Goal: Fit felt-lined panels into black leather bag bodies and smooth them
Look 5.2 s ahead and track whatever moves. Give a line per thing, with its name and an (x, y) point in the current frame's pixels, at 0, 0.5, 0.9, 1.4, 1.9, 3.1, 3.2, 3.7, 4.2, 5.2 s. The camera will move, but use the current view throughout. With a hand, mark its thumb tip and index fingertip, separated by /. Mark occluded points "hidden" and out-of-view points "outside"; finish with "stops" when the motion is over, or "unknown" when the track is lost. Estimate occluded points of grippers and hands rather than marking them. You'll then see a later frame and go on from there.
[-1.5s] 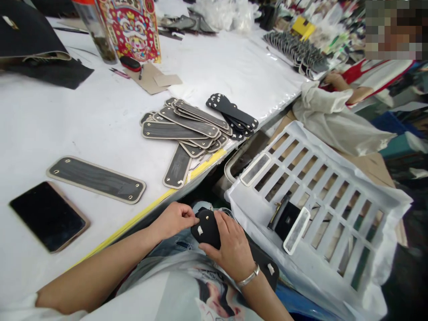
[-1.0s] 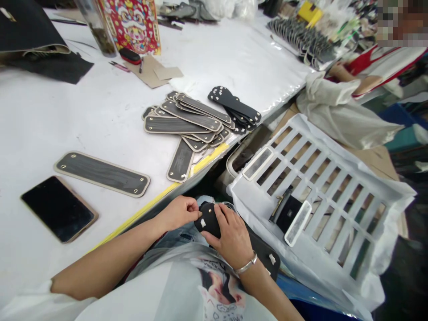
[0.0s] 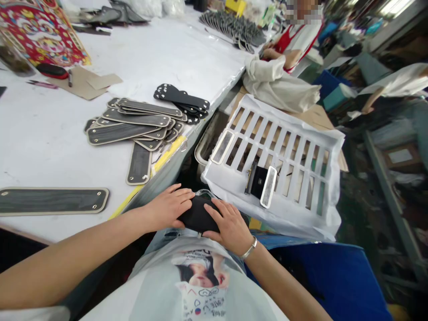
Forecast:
black leather bag body: (199, 215) (200, 215) (201, 215) (198, 211) (198, 213) (212, 223) (209, 221) (209, 221) (211, 225) (212, 223)
left hand: (183, 226)/(189, 208) (185, 226)/(189, 212) (184, 225)/(188, 211) (184, 223)/(187, 209) (187, 208)/(191, 192) (201, 237)/(210, 218) (197, 234)/(206, 214) (192, 247)/(205, 229) (168, 211)/(166, 191) (200, 238)/(208, 220)
right hand: (204, 234)/(205, 206) (207, 234)/(207, 204) (203, 233)/(209, 203) (196, 211)/(207, 205) (205, 206)/(215, 204) (209, 239)/(214, 214) (207, 240)/(213, 214) (210, 250)/(208, 229) (249, 238)/(249, 221) (210, 244)/(215, 221)

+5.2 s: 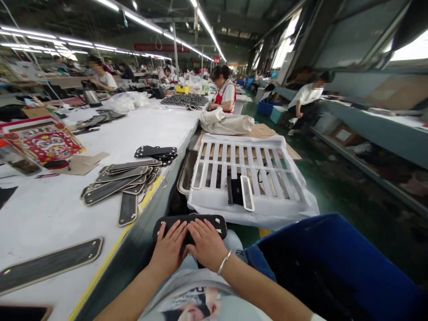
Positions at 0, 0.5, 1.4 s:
left hand: (183, 246)/(186, 227) (190, 246)/(189, 221) (215, 243)/(220, 212)
right hand: (191, 245)/(191, 225) (227, 225)/(225, 214) (224, 224)/(218, 231)

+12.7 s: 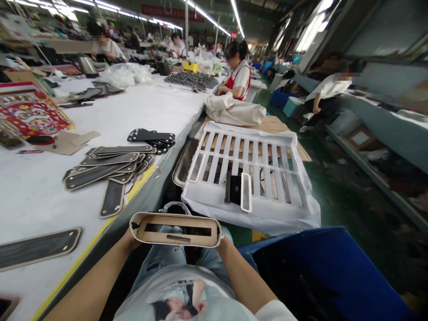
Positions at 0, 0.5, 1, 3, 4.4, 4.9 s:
black leather bag body: hidden (189, 232) (191, 232) (189, 234) (170, 237) (175, 234)

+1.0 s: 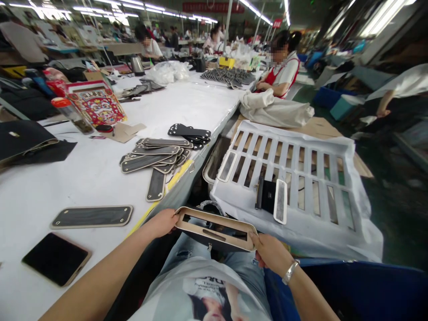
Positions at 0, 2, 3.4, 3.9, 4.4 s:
black leather bag body: (216, 231) (214, 233) (196, 231) (204, 230) (213, 229)
black insert with white-rimmed felt panel: (274, 199) (274, 199) (274, 199) (276, 197) (277, 179)
left hand: (179, 216)/(178, 221) (172, 205)/(170, 201) unknown
right hand: (251, 239)/(250, 244) (247, 231)/(256, 253) (258, 225)/(263, 244) (277, 207)/(282, 206) (304, 200)/(300, 201)

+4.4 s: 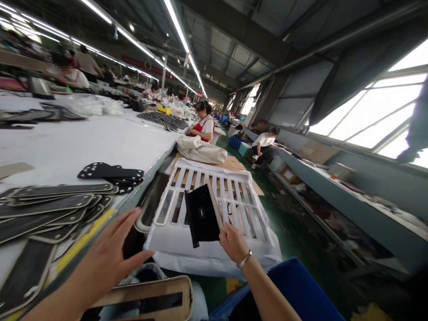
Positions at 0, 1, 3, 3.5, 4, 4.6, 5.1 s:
black leather bag body: (144, 301) (144, 301) outside outside (130, 320) outside outside
black insert with white-rimmed felt panel: (204, 214) (129, 253) (120, 289) (132, 289) (116, 318) (113, 320) (110, 316)
left hand: (152, 242)/(144, 205) (84, 295)/(103, 239) outside/(85, 297) outside outside outside outside
right hand: (223, 231)/(220, 233) (165, 272)/(164, 237) (160, 301)/(155, 261) (165, 305)/(160, 267) (159, 306)/(134, 300) outside/(135, 304) outside/(134, 295)

